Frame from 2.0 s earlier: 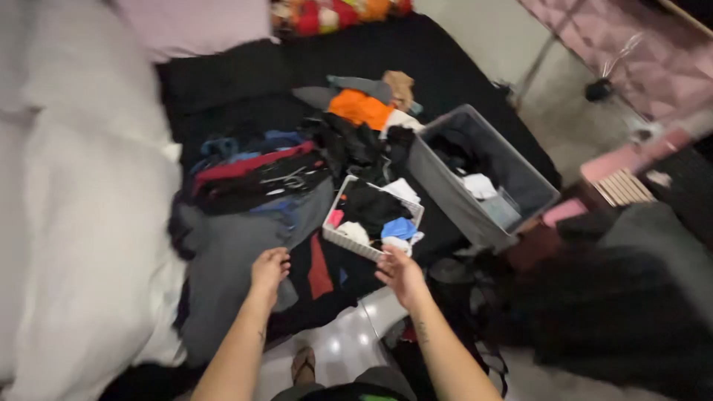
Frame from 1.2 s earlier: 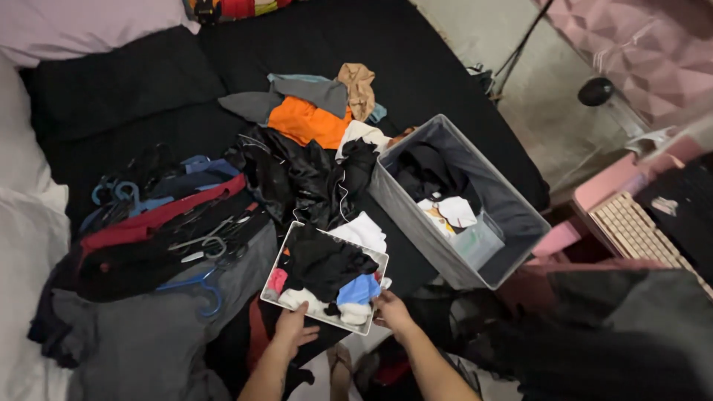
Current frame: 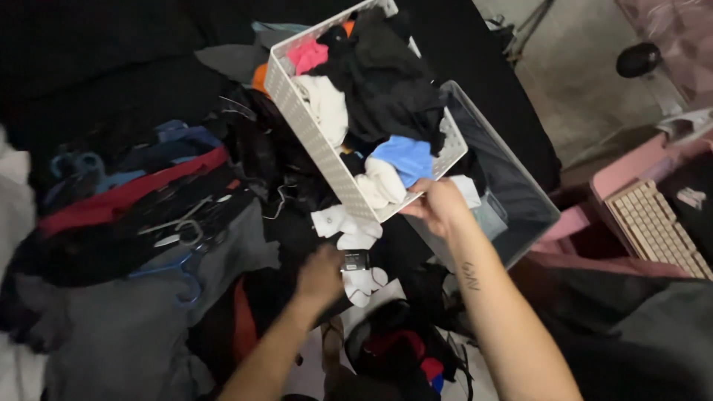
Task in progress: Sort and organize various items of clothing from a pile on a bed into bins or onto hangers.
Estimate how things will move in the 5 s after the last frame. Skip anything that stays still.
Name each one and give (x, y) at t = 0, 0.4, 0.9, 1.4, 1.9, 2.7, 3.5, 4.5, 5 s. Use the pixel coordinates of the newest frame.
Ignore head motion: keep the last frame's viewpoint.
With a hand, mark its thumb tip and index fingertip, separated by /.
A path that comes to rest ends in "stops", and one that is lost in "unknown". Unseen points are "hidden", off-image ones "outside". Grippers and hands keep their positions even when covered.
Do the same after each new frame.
white perforated basket of socks: (363, 111) (395, 147) (400, 239) (372, 221) (368, 229) stops
white socks with black label: (360, 265) (361, 264) (288, 166) (368, 183) (366, 196) stops
gray T-shirts on gray hangers: (123, 334) (123, 334) (123, 334) (123, 334) (123, 334) (123, 334) (142, 327) outside outside
left hand: (347, 276)/(341, 254) (361, 285)/(372, 271) (274, 180)/(268, 168) (368, 228)/(384, 190) (326, 260)/(322, 223) (160, 340)/(148, 312) (107, 257)/(113, 252) outside outside
right hand: (413, 185)/(406, 184) (445, 222)/(437, 220) (444, 297)/(436, 292) (396, 261)/(392, 258) (386, 302)/(382, 301) (300, 305)/(292, 302) (270, 311)/(259, 307) (175, 292)/(185, 241) (306, 371)/(314, 372)

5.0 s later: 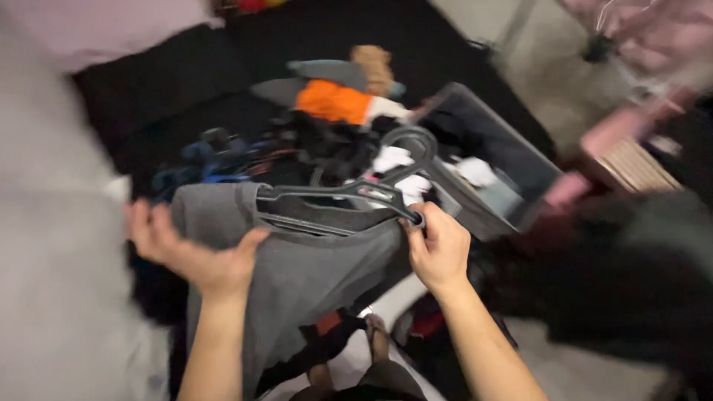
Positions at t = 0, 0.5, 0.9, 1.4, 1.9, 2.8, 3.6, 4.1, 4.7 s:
gray T-shirts on gray hangers: (301, 267) (650, 268) outside (690, 315) stops
black shirts with blue hanger: (241, 222) (241, 222) (241, 222) (241, 222) (241, 222) (267, 249) (266, 252) (256, 247) (240, 280)
left hand: (263, 235)/(162, 210) (472, 314)/(460, 299) (578, 318)/(564, 284) (456, 278)/(445, 261) (287, 245)/(274, 237) (222, 213)/(216, 209) (231, 205)/(229, 201) (207, 208)/(206, 203) (262, 230)/(259, 214)
right hand: (406, 216)/(411, 214) outside outside (706, 213)/outside (376, 230)/(372, 206) (302, 197)/(300, 183) (286, 179)/(290, 174) (276, 161)/(281, 157) (276, 201)/(273, 191)

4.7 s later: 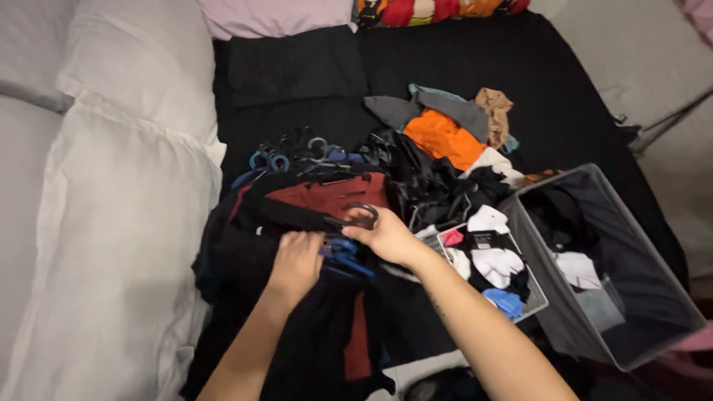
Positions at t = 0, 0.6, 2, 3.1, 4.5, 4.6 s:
black shirts with blue hanger: (284, 306) (313, 341) outside outside outside outside
left hand: (320, 254)/(322, 237) (326, 286)/(339, 274) outside outside (531, 380)/(537, 347) (504, 361)/(510, 331)
right hand: (346, 232)/(346, 220) (439, 238)/(433, 244) outside outside outside outside

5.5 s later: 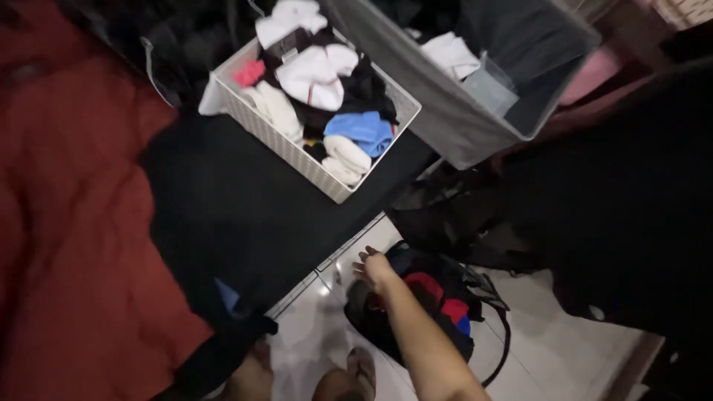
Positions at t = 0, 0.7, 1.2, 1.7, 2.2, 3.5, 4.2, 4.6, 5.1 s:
bunch of red and black shirts on hangers: (72, 223) (72, 223) (72, 223) (72, 223) (72, 223) outside outside outside hidden
left hand: (309, 349)/(307, 344) (256, 318)/(263, 323) (277, 371)/(281, 368) (223, 385)/(231, 373) outside outside outside outside unknown
right hand: (362, 254)/(365, 246) (361, 239)/(359, 224) (341, 241)/(349, 232) (331, 264)/(325, 253) (92, 161)/(88, 157) outside unknown

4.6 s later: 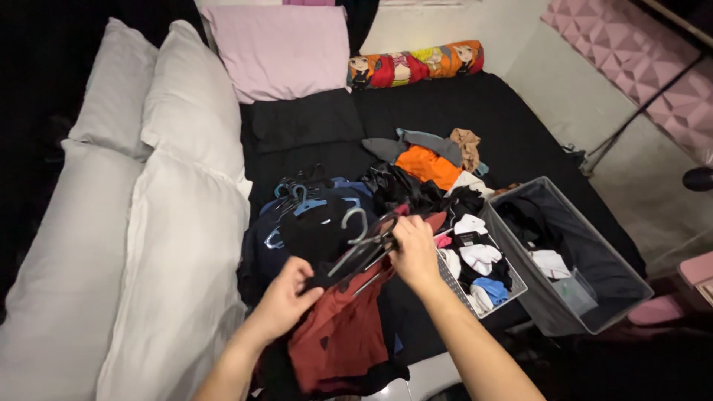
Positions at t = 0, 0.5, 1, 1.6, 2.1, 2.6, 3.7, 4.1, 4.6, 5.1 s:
bunch of red and black shirts on hangers: (343, 323) (339, 329) (327, 303) (340, 312) (399, 272) (557, 334) outside outside stops
black tank top on light blue hanger: (310, 232) (310, 232) (310, 232) (310, 232) (310, 232) (310, 232) (310, 232) (310, 232) (310, 232) (316, 271)
left hand: (321, 291)/(315, 277) (337, 290)/(343, 283) (286, 222)/(294, 217) (342, 248)/(340, 236) (384, 204)/(340, 140) (465, 256)/(468, 245) (681, 360)/(709, 326) (513, 282)/(514, 251) (321, 298)/(310, 279) (320, 293)/(324, 290)
right hand: (391, 245)/(389, 234) (390, 253)/(392, 248) (388, 268)/(397, 264) (382, 229)/(391, 192) (526, 184)/(524, 161) outside outside (622, 268)/(624, 251) (390, 281)/(390, 273) (361, 318)/(361, 315)

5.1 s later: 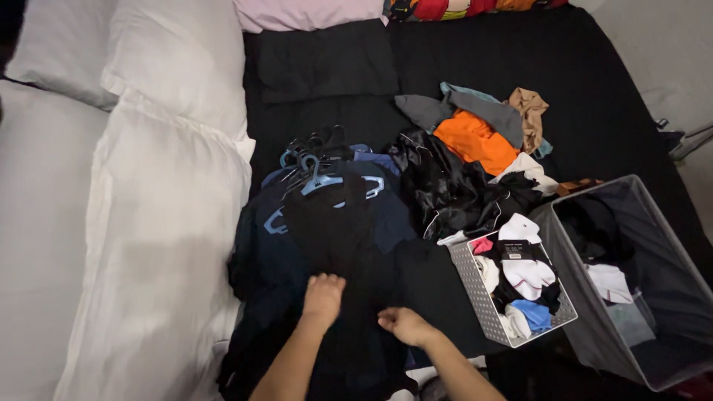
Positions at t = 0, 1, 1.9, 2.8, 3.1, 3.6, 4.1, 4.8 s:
black tank top on light blue hanger: (334, 267) (364, 321) outside outside hidden hidden hidden hidden
bunch of navy shirts on hangers: (306, 273) (306, 273) (306, 273) (306, 273) (306, 273) (306, 273) (306, 273) (348, 261)
left hand: (336, 290)/(341, 286) (351, 260)/(348, 249) outside (552, 384)/(546, 364) (425, 310)/(422, 299) (307, 242)/(298, 227) (302, 196)/(286, 179) (317, 204)/(290, 185)
right hand: (379, 322)/(379, 316) (439, 262)/(460, 227) outside outside (551, 336)/(552, 306) (383, 268)/(382, 250) (378, 271)/(376, 259) (376, 259)/(374, 253)

